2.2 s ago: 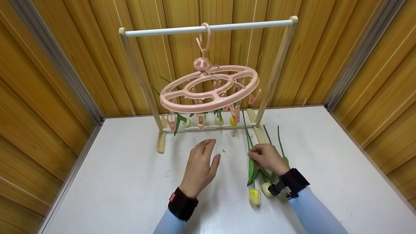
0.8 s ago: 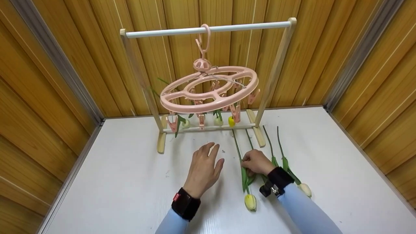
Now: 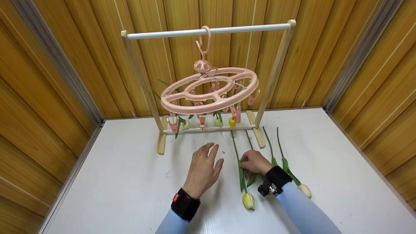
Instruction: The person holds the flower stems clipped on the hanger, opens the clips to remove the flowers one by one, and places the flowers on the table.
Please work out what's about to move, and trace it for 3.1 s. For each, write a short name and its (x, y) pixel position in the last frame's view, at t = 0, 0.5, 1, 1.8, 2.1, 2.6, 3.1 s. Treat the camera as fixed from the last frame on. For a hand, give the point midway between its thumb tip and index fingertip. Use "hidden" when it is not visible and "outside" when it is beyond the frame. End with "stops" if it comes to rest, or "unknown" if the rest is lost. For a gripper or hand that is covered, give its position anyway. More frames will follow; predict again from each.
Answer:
yellow tulip: (241, 168) (231, 170) (231, 170) (234, 171) stops
left hand: (224, 154) (223, 153) (224, 153) (225, 154) (216, 151) (175, 135) (168, 108)
right hand: (244, 167) (253, 161) (249, 162) (236, 188) (239, 188) (237, 174) (219, 148)

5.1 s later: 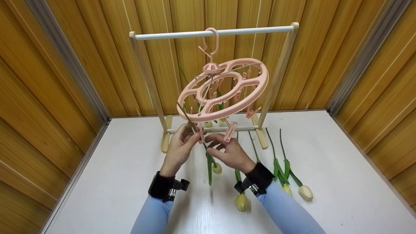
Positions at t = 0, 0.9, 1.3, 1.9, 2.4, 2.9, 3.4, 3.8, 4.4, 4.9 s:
left hand: (203, 131) (200, 136) (199, 134) (200, 136) stops

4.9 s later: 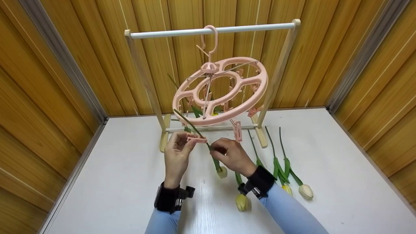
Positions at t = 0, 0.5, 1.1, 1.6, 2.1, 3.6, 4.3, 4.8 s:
white tulip: (207, 144) (209, 145) (211, 144) (212, 146) (214, 145) (235, 147) (244, 142) (246, 143)
left hand: (198, 139) (198, 139) (198, 139) (197, 139) (197, 139) (188, 133) (194, 136) (198, 137)
right hand: (213, 154) (214, 153) (216, 153) (217, 154) (219, 153) (238, 154) (245, 150) (247, 151)

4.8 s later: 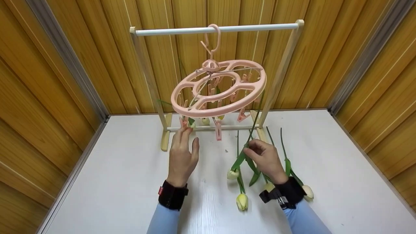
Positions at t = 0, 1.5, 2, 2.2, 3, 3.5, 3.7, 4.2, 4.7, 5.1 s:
white tulip: (248, 143) (230, 157) (226, 162) (225, 163) (224, 168) stops
left hand: (199, 135) (204, 139) (205, 142) (205, 144) (206, 144) (206, 145) (206, 145) (203, 144) (201, 141) (190, 136)
right hand: (248, 151) (233, 160) (229, 166) (229, 167) (231, 170) (231, 170) (232, 171) (233, 171) (233, 167) (232, 161)

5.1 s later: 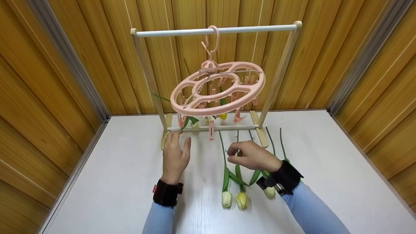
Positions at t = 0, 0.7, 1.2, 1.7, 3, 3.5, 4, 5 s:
white tulip: (187, 117) (187, 117) (187, 117) (187, 117) (190, 133) (192, 135) (193, 135) (204, 138)
left hand: (190, 136) (185, 120) (189, 123) (197, 130) (202, 141) (198, 132) (201, 135) (214, 141)
right hand: (232, 161) (233, 145) (231, 146) (226, 144) (224, 131) (227, 132) (229, 131) (226, 137)

